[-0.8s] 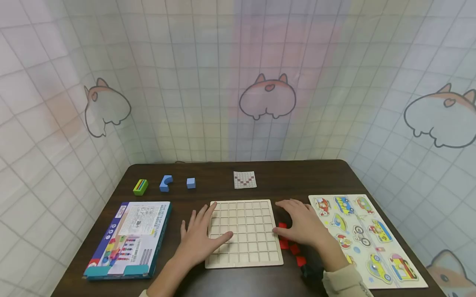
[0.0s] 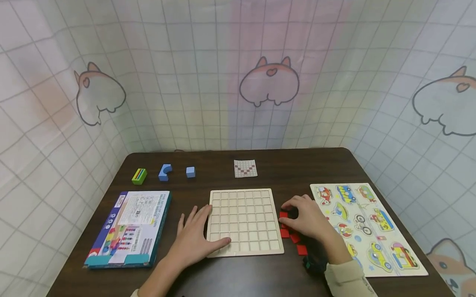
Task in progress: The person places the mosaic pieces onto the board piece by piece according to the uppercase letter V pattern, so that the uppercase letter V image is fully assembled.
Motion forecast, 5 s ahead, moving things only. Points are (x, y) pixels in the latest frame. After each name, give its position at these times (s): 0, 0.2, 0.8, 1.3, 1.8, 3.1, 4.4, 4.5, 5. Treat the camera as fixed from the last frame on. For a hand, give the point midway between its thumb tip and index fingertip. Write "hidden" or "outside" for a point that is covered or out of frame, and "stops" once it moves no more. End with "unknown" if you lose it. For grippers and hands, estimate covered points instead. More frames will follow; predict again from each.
red square mosaic tile: (283, 215) (284, 214) (285, 212) (274, 214) (259, 221) (244, 234) stops
left hand: (221, 217) (221, 221) (219, 228) unknown
right hand: (278, 211) (278, 211) (278, 210) (268, 213) (253, 220) (240, 230) (247, 227) (251, 226) (274, 217)

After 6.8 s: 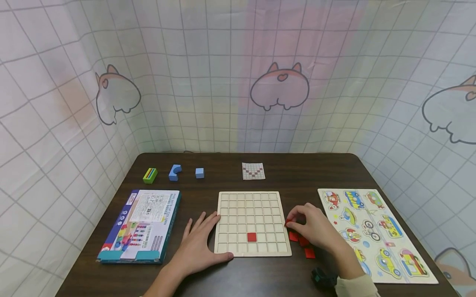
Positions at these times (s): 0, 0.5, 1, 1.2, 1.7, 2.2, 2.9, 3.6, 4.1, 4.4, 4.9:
red square mosaic tile: (289, 224) (271, 220) (254, 222) (248, 223) (242, 227) stops
right hand: (284, 220) (268, 218) (253, 220) (247, 221) (240, 224) (239, 224) (244, 224) (267, 223) (278, 225) (283, 229) (289, 231)

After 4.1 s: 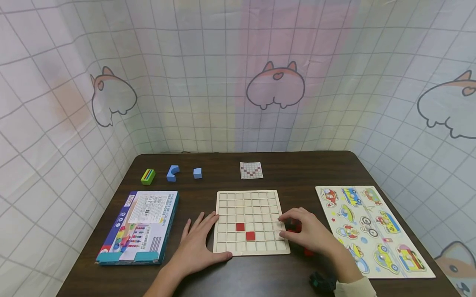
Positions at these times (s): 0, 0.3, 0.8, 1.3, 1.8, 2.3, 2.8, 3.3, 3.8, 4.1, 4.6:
red square mosaic tile: hidden (292, 233) (292, 233) (292, 234) (288, 230) (278, 227) (268, 224) (256, 223) (244, 220) (240, 219) (234, 218)
right hand: (276, 224) (281, 228) (287, 230) (288, 231) (284, 226) (275, 224) (265, 221) (253, 221) (243, 218) (238, 216) (233, 215)

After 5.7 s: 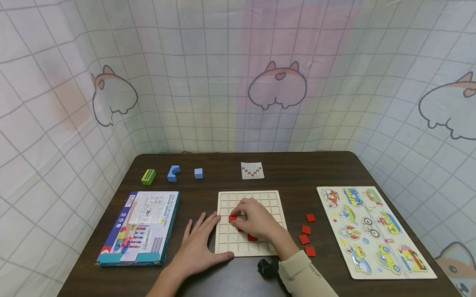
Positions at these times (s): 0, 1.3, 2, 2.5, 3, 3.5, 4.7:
right hand: (231, 216) (247, 222) (268, 226) (282, 228) (295, 228) (302, 230) (299, 232)

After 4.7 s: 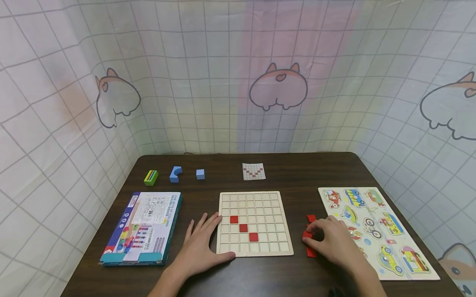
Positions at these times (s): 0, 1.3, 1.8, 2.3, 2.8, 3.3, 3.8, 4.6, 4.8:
red square mosaic tile: (307, 235) (274, 223) (264, 220) (254, 216) (241, 212) (230, 211) (226, 211) stops
right hand: (300, 233) (269, 221) (260, 218) (250, 215) (238, 211) (228, 209) stops

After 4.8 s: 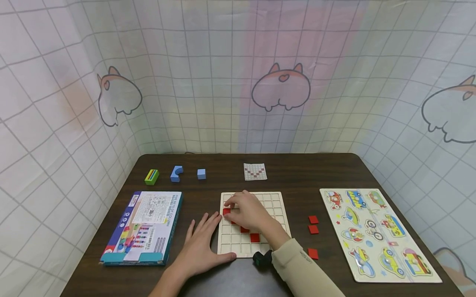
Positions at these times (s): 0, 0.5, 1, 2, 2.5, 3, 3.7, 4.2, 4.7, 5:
red square mosaic tile: (313, 253) (313, 253) (313, 253) (313, 253) (313, 253) (313, 253) (314, 254) (303, 244) (287, 237) (279, 234)
right hand: (226, 209) (233, 215) (244, 222) (276, 233) (293, 241) (303, 248) (305, 251) (296, 242) (282, 235) (274, 231)

